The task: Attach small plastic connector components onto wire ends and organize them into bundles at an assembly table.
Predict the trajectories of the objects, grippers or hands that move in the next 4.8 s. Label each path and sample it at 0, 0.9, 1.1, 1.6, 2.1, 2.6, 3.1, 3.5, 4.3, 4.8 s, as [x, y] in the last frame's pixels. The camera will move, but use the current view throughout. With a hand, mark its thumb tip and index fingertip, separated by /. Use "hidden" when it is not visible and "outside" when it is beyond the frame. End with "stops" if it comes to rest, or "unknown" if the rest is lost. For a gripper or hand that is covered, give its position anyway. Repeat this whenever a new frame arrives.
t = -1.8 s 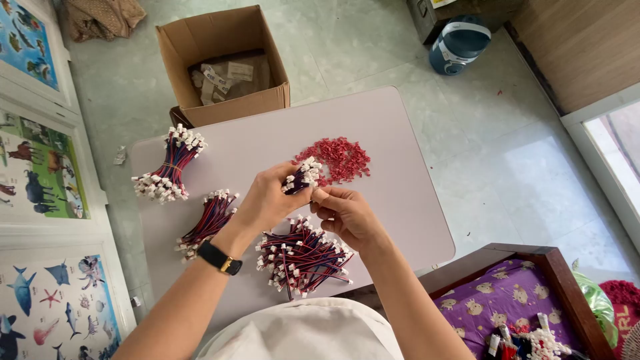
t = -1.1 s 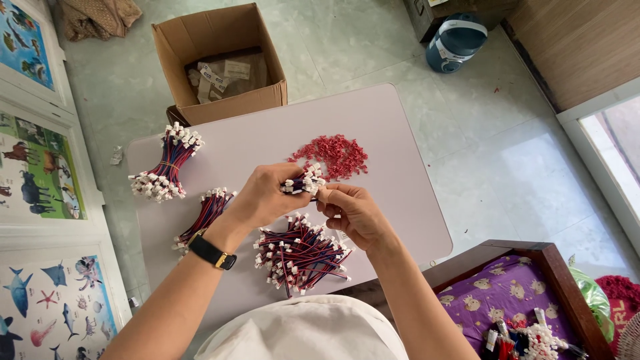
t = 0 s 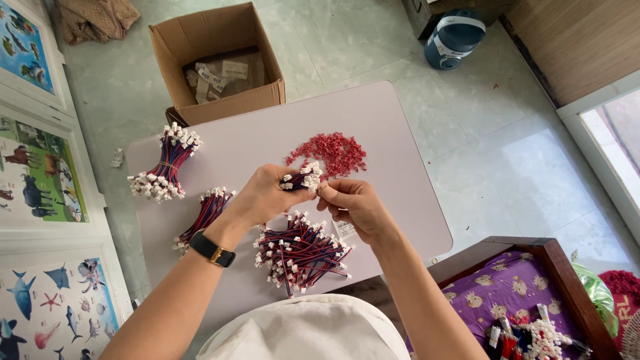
bundle of red and blue wires with white connectors: [301, 179] [272, 184] [276, 184] [312, 171] [301, 167] [300, 178] [303, 181] [298, 176] [296, 178] [289, 172]
single wire with white connectors: hidden [316, 220] [315, 205] [317, 177] [315, 181] [313, 181] [315, 184] [317, 179] [312, 184] [302, 190]
left hand: [312, 197]/[309, 195] [264, 197]/[259, 194] [267, 197]/[263, 194] [312, 181]/[309, 173] [307, 185]/[304, 178] [305, 190]/[304, 184] [304, 193]/[306, 186] [310, 188]/[310, 186] [307, 194]/[300, 187] [313, 191]/[294, 193]
right hand: [323, 186]/[319, 193] [324, 208]/[324, 207] [326, 186]/[326, 180] [320, 177]/[318, 181] [324, 176]/[318, 176] [318, 183]/[316, 184] [322, 182]/[319, 184] [326, 178]/[322, 181] [318, 180]/[320, 176] [312, 185]/[312, 179]

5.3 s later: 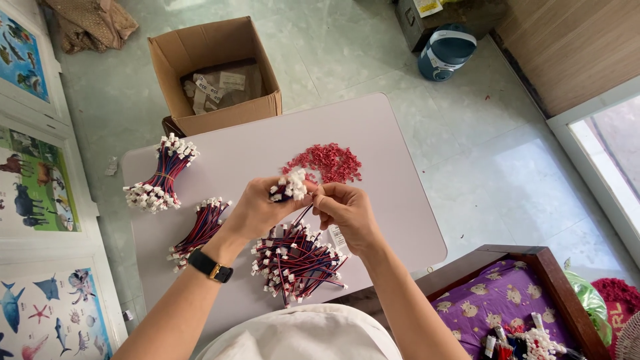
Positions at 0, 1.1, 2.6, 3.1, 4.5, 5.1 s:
bundle of red and blue wires with white connectors: [288, 187] [290, 179] [295, 185] [266, 184] [314, 203] [310, 192]
single wire with white connectors: [300, 215] [300, 204] [311, 200] hidden hidden hidden
single wire with white connectors: hidden hidden hidden [327, 257] [323, 213] [322, 210]
left hand: [319, 200]/[310, 201] [308, 186]/[301, 196] [312, 206]/[308, 198] [263, 202]/[256, 204] [327, 217]/[323, 211] [332, 215]/[329, 200]
right hand: [313, 198]/[312, 198] [318, 195]/[319, 194] [316, 195]/[312, 203] [340, 255]/[343, 244] [330, 210]/[329, 214] [324, 205]/[323, 205]

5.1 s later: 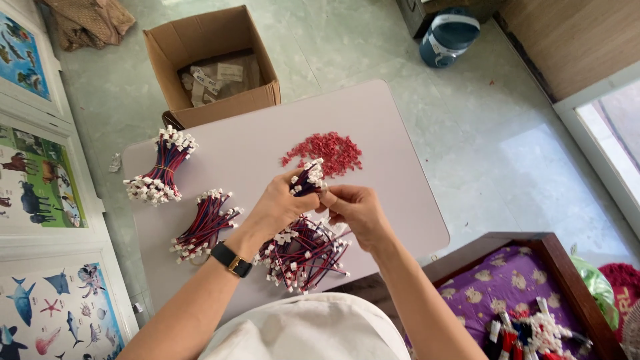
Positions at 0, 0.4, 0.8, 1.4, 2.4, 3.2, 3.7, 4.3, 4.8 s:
bundle of red and blue wires with white connectors: [306, 180] [258, 162] [280, 199] [272, 195] [291, 175] [297, 173] [274, 175] [266, 172] [273, 155]
single wire with white connectors: [318, 198] [289, 188] hidden hidden hidden hidden hidden hidden hidden
single wire with white connectors: hidden [335, 233] [328, 226] [305, 206] [306, 191] [310, 188] hidden hidden hidden
single wire with white connectors: hidden hidden hidden hidden hidden hidden [322, 240] [319, 210] [309, 191]
left hand: [328, 203]/[326, 188] [283, 161]/[282, 168] [269, 212]/[271, 205] [262, 207]/[260, 201] [303, 192]/[300, 192] [311, 196]/[308, 178] [272, 189]/[264, 189] [260, 185]/[256, 182] [295, 172]/[286, 171]
right hand: [320, 192]/[320, 194] [349, 234]/[349, 227] [340, 221]/[344, 214] [321, 199]/[318, 194] [313, 192]/[314, 178] [312, 186]/[309, 192] [329, 242]/[332, 238] [332, 196]/[332, 191] [327, 192]/[328, 187]

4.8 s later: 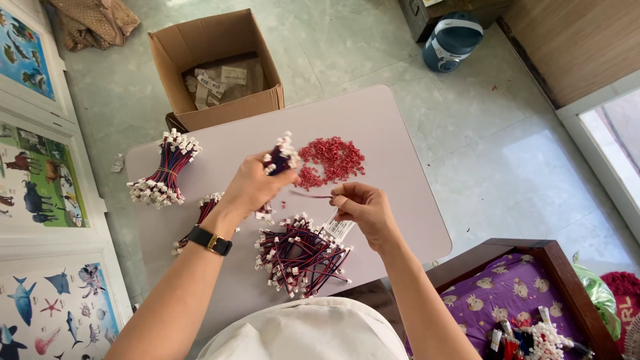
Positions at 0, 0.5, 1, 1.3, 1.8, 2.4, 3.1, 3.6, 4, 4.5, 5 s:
bundle of red and blue wires with white connectors: [279, 160] [310, 183] [304, 187] [304, 182] [289, 177] [295, 183] [290, 173] [300, 182] [308, 189] [310, 181] [286, 188]
single wire with white connectors: hidden hidden hidden hidden hidden [318, 228] [302, 211] [317, 202] [319, 201] [323, 198] hidden
left hand: [300, 178]/[291, 176] [324, 195]/[317, 192] [327, 200]/[315, 202] [325, 204]/[305, 207] [300, 198]/[293, 198] [284, 200]/[278, 196] [297, 196]/[290, 196] [315, 203]/[307, 201] [316, 209]/[311, 207] [328, 207]/[321, 194] [282, 207]/[275, 202]
right hand: [332, 197]/[333, 192] [325, 194]/[335, 183] [329, 196]/[326, 197] [330, 196]/[326, 197] [331, 221]/[332, 220] [331, 234]/[331, 225] [314, 202]/[314, 200] [325, 199]/[319, 196] [326, 199]/[322, 204] [323, 196]/[321, 202] [334, 242]/[336, 241]

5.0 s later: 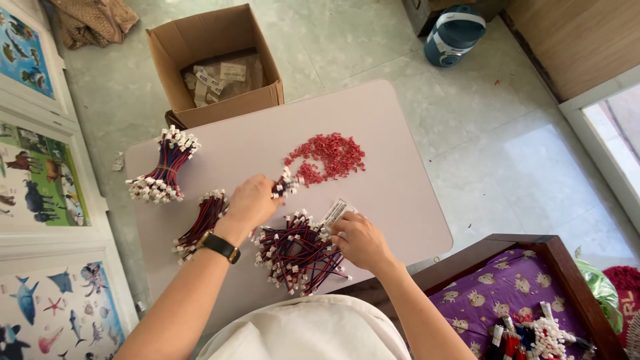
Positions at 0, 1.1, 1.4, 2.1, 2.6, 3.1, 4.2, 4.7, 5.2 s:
bundle of red and blue wires with white connectors: [284, 184] [275, 179] [304, 189] [321, 192] [317, 181] [278, 179] [295, 186] [306, 195] [303, 197]
single wire with white connectors: hidden [342, 259] [339, 248] [336, 202] [331, 196] hidden hidden hidden hidden
single wire with white connectors: hidden hidden hidden hidden hidden [291, 227] [316, 199] [322, 202] [308, 195]
left hand: [280, 203]/[273, 199] [305, 191]/[295, 185] [325, 209]/[312, 204] [341, 208]/[333, 208] [338, 206]/[327, 194] [278, 195]/[269, 194] [322, 206]/[302, 212] [317, 211]/[306, 213] [310, 213]/[302, 214]
right hand: [332, 238]/[334, 237] [360, 249]/[354, 241] [357, 230]/[357, 228] [343, 197]/[339, 203] [334, 195]/[329, 201] [299, 256]/[305, 256] [326, 194]/[317, 196] [329, 198]/[321, 200] [327, 203]/[323, 205]

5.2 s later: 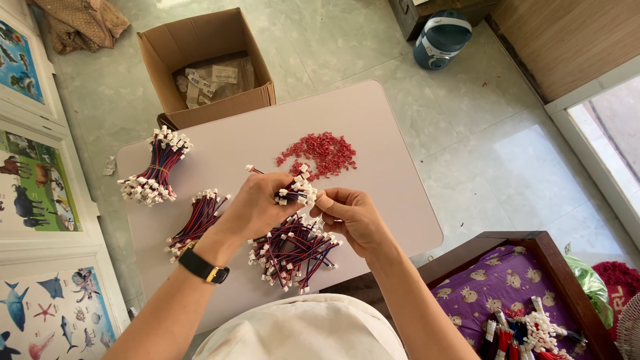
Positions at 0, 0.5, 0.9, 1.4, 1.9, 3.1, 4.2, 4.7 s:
bundle of red and blue wires with white connectors: [295, 190] [289, 183] [295, 177] [291, 203] [197, 199] [193, 214] stops
pile of loose red and blue wires: [292, 253] [292, 253] [292, 253] [292, 253] [292, 253] [299, 253] [299, 226] [299, 226]
pile of small red plastic clips: [320, 154] [320, 154] [320, 154] [320, 154] [320, 154] [320, 154] [316, 153] [307, 157]
single wire with white connectors: [300, 189] [316, 196] [311, 195] hidden hidden hidden hidden hidden
single wire with white connectors: hidden hidden hidden hidden hidden hidden [341, 217] [352, 224]
left hand: [302, 207]/[294, 207] [312, 204]/[294, 209] [316, 201]/[307, 195] [314, 219]/[305, 219] [223, 199]/[197, 206] [298, 231]/[292, 226] [304, 184]/[297, 151] [258, 159]/[262, 157]
right hand: [319, 197]/[316, 200] [322, 194]/[319, 201] [312, 195]/[313, 202] [286, 207]/[276, 183] [340, 185]/[348, 178] [327, 273]/[325, 222] [357, 215]/[355, 209] [377, 210]/[372, 211]

